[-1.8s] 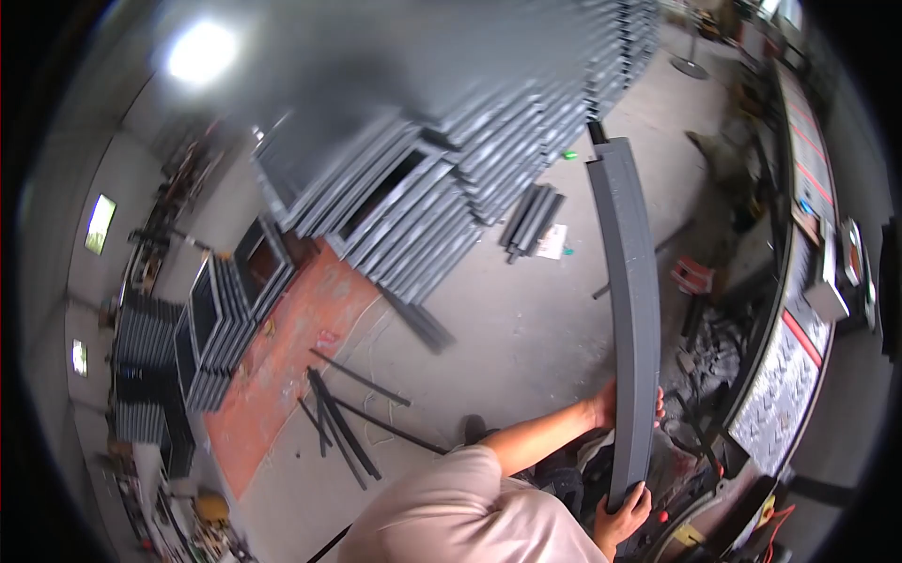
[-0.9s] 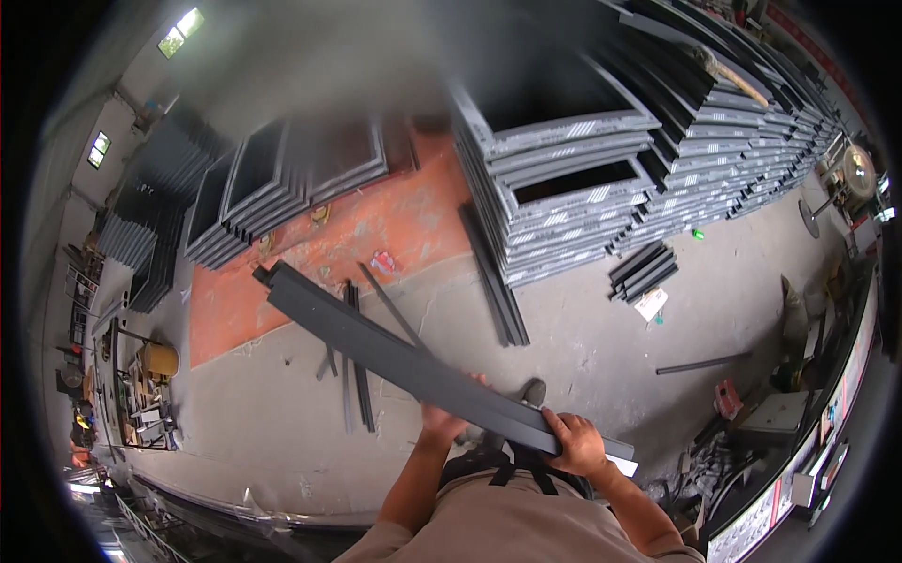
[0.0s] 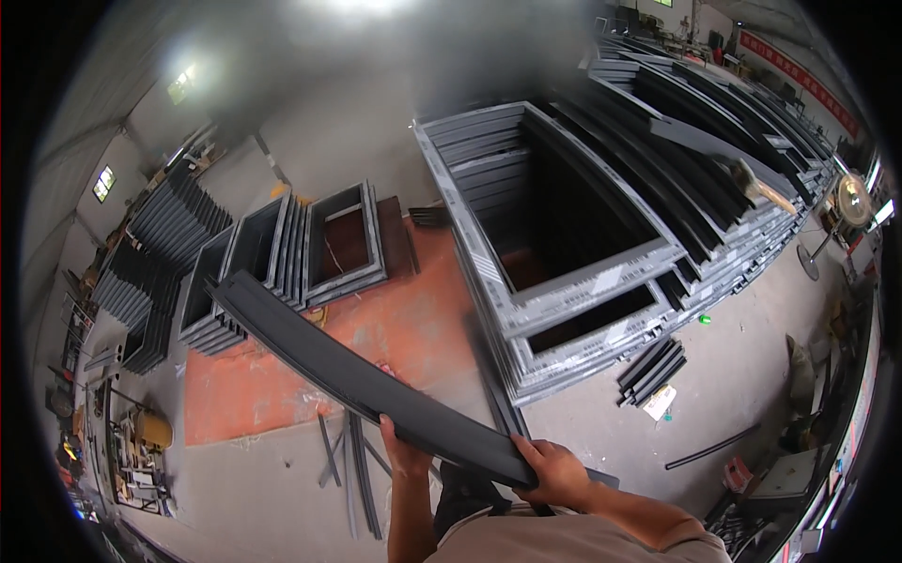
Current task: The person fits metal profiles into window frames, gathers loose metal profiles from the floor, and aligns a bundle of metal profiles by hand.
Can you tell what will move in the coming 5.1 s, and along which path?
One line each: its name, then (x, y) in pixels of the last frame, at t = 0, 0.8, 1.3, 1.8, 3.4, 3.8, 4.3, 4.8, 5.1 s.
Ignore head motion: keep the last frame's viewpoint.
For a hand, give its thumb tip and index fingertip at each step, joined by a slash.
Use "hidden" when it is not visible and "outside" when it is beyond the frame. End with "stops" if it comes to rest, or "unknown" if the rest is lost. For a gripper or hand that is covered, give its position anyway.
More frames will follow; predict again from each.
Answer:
bundle of gray metal profiles: (359, 383) (417, 146) (568, 123) (646, 109) (653, 106) stops
gray metal channel profile: hidden hidden hidden hidden (591, 68) (600, 72) (611, 73) (621, 75) (621, 75)
left hand: (374, 414)/(404, 389) (377, 105)/(418, 111) (548, 102)/(559, 103) (631, 99)/(632, 104) (570, 94)/(575, 105) (579, 96)/(579, 108) (591, 110)/(592, 124) (586, 117)/(592, 136) (540, 159)/(545, 170)
right hand: (516, 492)/(515, 436) (419, 283)/(459, 229) (496, 162)/(549, 153) (602, 109)/(596, 115) (594, 134)/(609, 131) (624, 119)/(631, 129) (634, 117)/(637, 132) (633, 112)/(645, 131) (653, 109)/(650, 121)

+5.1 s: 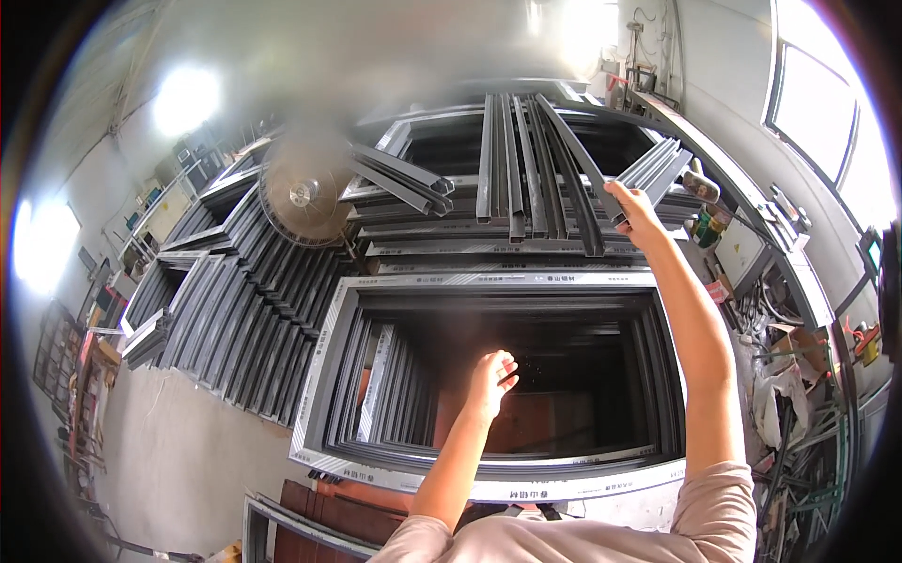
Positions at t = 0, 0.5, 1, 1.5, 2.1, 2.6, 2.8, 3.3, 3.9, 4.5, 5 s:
gray metal channel profile: (581, 155) (579, 271) (466, 461) (482, 471) (557, 458) (541, 462) (539, 462) (533, 461) (520, 463) (580, 250) (712, 311)
left hand: (498, 351)/(503, 353) (582, 401)/(602, 376) (530, 480)/(509, 464) (516, 482)/(494, 469) (493, 469)/(473, 457) (490, 473)/(471, 462) (492, 476)/(472, 465) (490, 473)/(472, 467) (491, 472)/(474, 462) (575, 433)/(555, 395) (595, 429)/(593, 406)
right hand: (604, 187)/(603, 203) (638, 403)/(646, 373) (627, 468)/(620, 447) (624, 473)/(626, 457) (590, 459)/(600, 446) (584, 469)/(596, 458) (587, 471)/(597, 459) (583, 472)/(600, 463) (583, 464)/(604, 454) (632, 392)/(638, 378) (655, 375)/(646, 355)

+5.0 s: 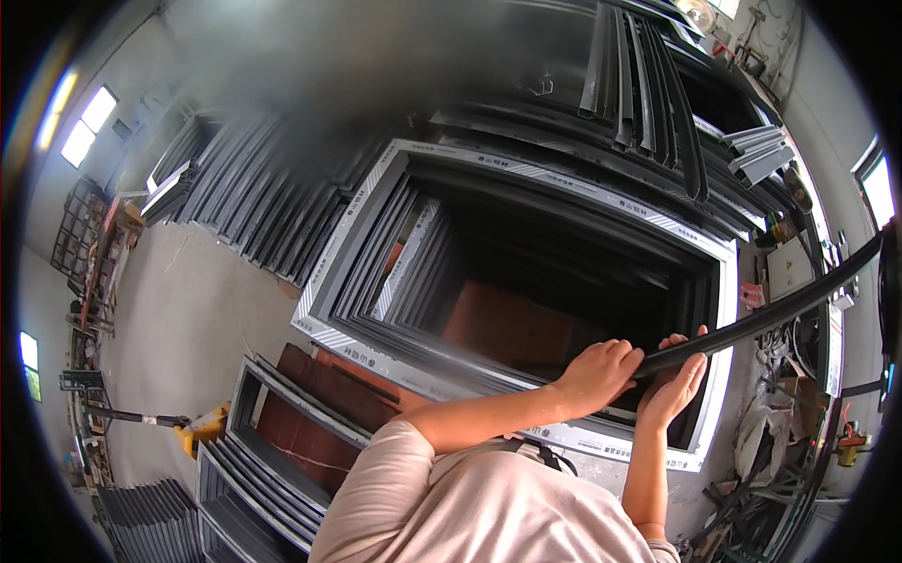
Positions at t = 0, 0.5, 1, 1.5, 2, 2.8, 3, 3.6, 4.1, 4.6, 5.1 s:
gray metal channel profile: (768, 317) (587, 274) (573, 231) (548, 220) (547, 218) (570, 220) (585, 202) hidden hidden hidden hidden
left hand: (626, 383)/(633, 358) (477, 221)/(483, 209) (473, 172)/(479, 153) (448, 190)/(463, 154) (469, 194)/(464, 156) (482, 183)/(472, 155) (467, 167)/(460, 146) (568, 368)/(578, 348) (523, 534)/(534, 527) (499, 507)/(505, 498) (469, 505)/(484, 489)
right hand: (704, 354)/(702, 328) (709, 320)/(696, 310) (667, 259)/(657, 256) (643, 242)/(638, 243) (641, 231)/(634, 241) (596, 308)/(597, 314) (543, 414)/(539, 420) (522, 493)/(511, 497) (467, 556)/(463, 556) (472, 536)/(468, 534) (508, 520)/(505, 521)

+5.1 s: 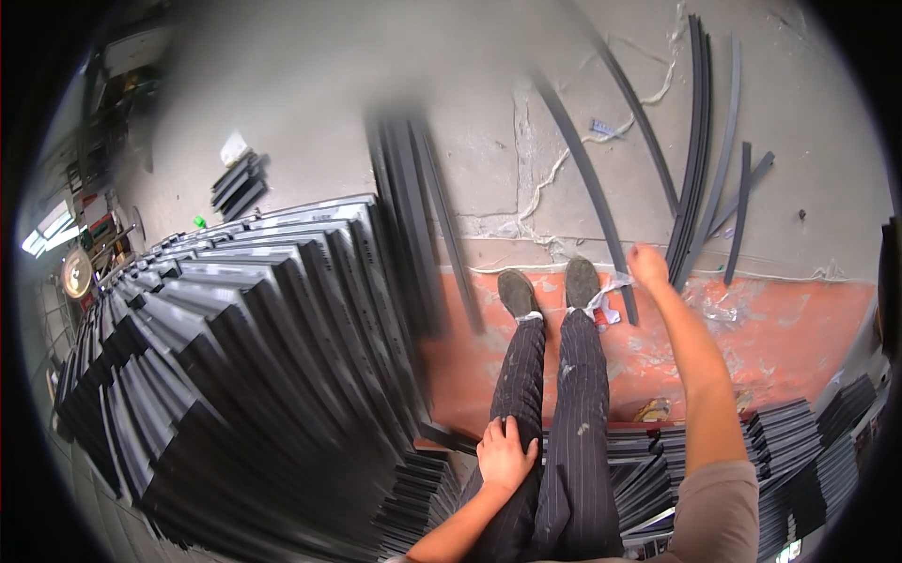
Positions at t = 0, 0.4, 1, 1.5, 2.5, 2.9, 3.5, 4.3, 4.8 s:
thin gray metal strip: (592, 190) (602, 195) (615, 219) (615, 219) (615, 219) (615, 219) (615, 219) hidden hidden
thin black metal profile: (641, 120) (641, 120) (654, 142) (497, 94) stops
long dark gray metal profile: (696, 148) (696, 148) (696, 148) (696, 148) (685, 203) (708, 355) hidden (84, 474) (279, 536)
long gray metal profile: (705, 152) (705, 152) (705, 152) (705, 152) (690, 207) (701, 360) hidden outside outside
long gray metal profile: (729, 148) (729, 148) (729, 148) (729, 148) (706, 211) (693, 357) hidden outside outside
left hand: (533, 446)/(509, 421) (527, 436)/(515, 414) (525, 434)/(520, 410) (516, 439)/(515, 415) (514, 437)/(514, 417) (642, 328)/(650, 341) unknown
right hand: (629, 255)/(635, 254) (607, 231)/(622, 220) (664, 192)/(676, 183) (666, 246)/(688, 235) (646, 268)/(663, 262) (644, 444)/(657, 417) (705, 548)/(741, 498) unknown

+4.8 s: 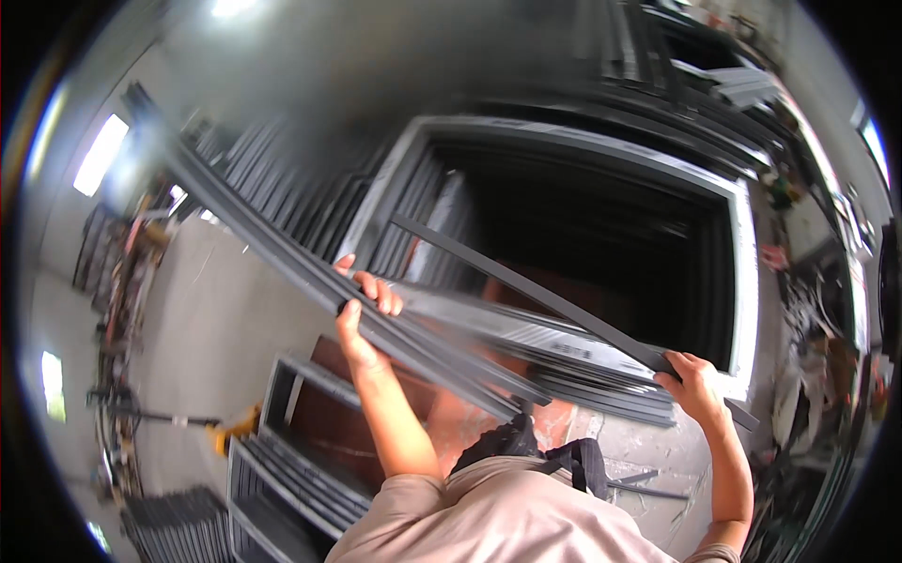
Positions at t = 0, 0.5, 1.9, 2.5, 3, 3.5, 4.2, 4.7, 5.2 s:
long dark gray metal profile: (564, 307) (540, 316) (643, 332) (689, 270) (729, 245) (725, 235) stops
long gray metal profile: (310, 274) (355, 341) (492, 306) (446, 298) (532, 277) (567, 280) (564, 312) (564, 311) (632, 321)
long gray metal profile: (313, 289) (367, 345) (631, 319) (585, 299) (602, 284) (584, 303) (490, 344) (500, 336) (520, 340)
left hand: (352, 305)/(353, 258) (357, 352)/(351, 331) (409, 299)/(407, 285) (411, 314)/(404, 300) (502, 285)/(492, 281) (492, 284)/(488, 293) (419, 329)/(416, 337) (425, 325)/(421, 332) (405, 322)/(407, 328)
right hand: (658, 379)/(669, 356) (632, 347)/(635, 329) (605, 349)/(609, 347) (716, 336)/(731, 324) (741, 304)/(753, 282) (640, 367)/(635, 327) (667, 359)/(652, 338) (656, 354)/(643, 340) (632, 358)/(627, 349)

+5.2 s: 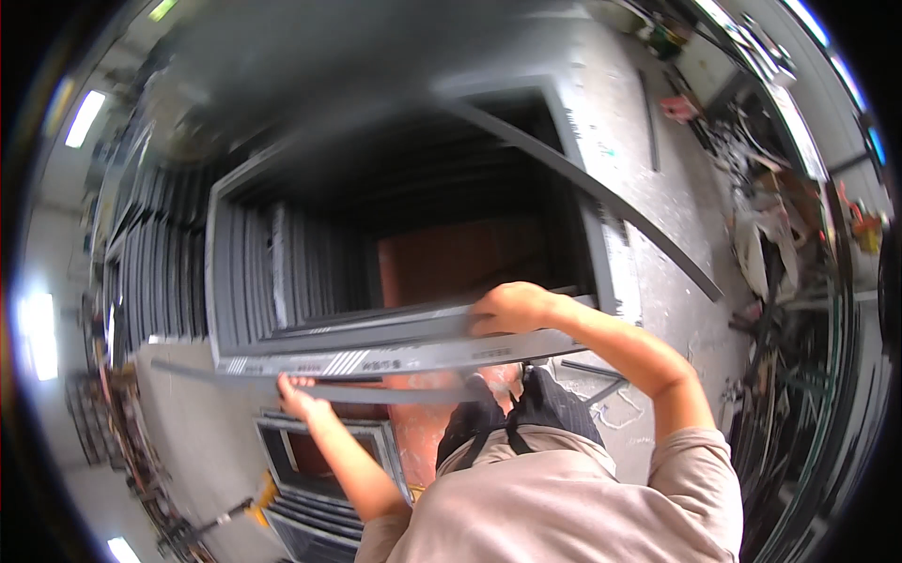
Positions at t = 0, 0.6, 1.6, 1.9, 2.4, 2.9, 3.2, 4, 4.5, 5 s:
long gray metal profile: (416, 324) (462, 319) (531, 191) (554, 177) (525, 185) stops
long gray metal profile: (310, 390) (309, 382) (320, 361) (348, 321) (381, 313) (226, 343) (381, 289) (369, 328) (436, 332) (429, 333)
left hand: (284, 371)/(289, 374) (278, 362)/(283, 372) (285, 334)/(294, 342) (305, 307)/(323, 306) (357, 291)/(360, 290) (185, 290)/(205, 282) (416, 301)/(412, 262) (376, 332)/(354, 325) (337, 322)/(332, 337) (325, 322)/(330, 334)
right hand: (479, 332)/(480, 318) (475, 335)/(480, 324) (629, 270)/(638, 235) (642, 254)/(651, 227) (529, 342)/(510, 303) (492, 360)/(468, 337) (572, 270)/(557, 236) (491, 324)/(508, 304) (460, 336)/(486, 326) (454, 338)/(479, 327)

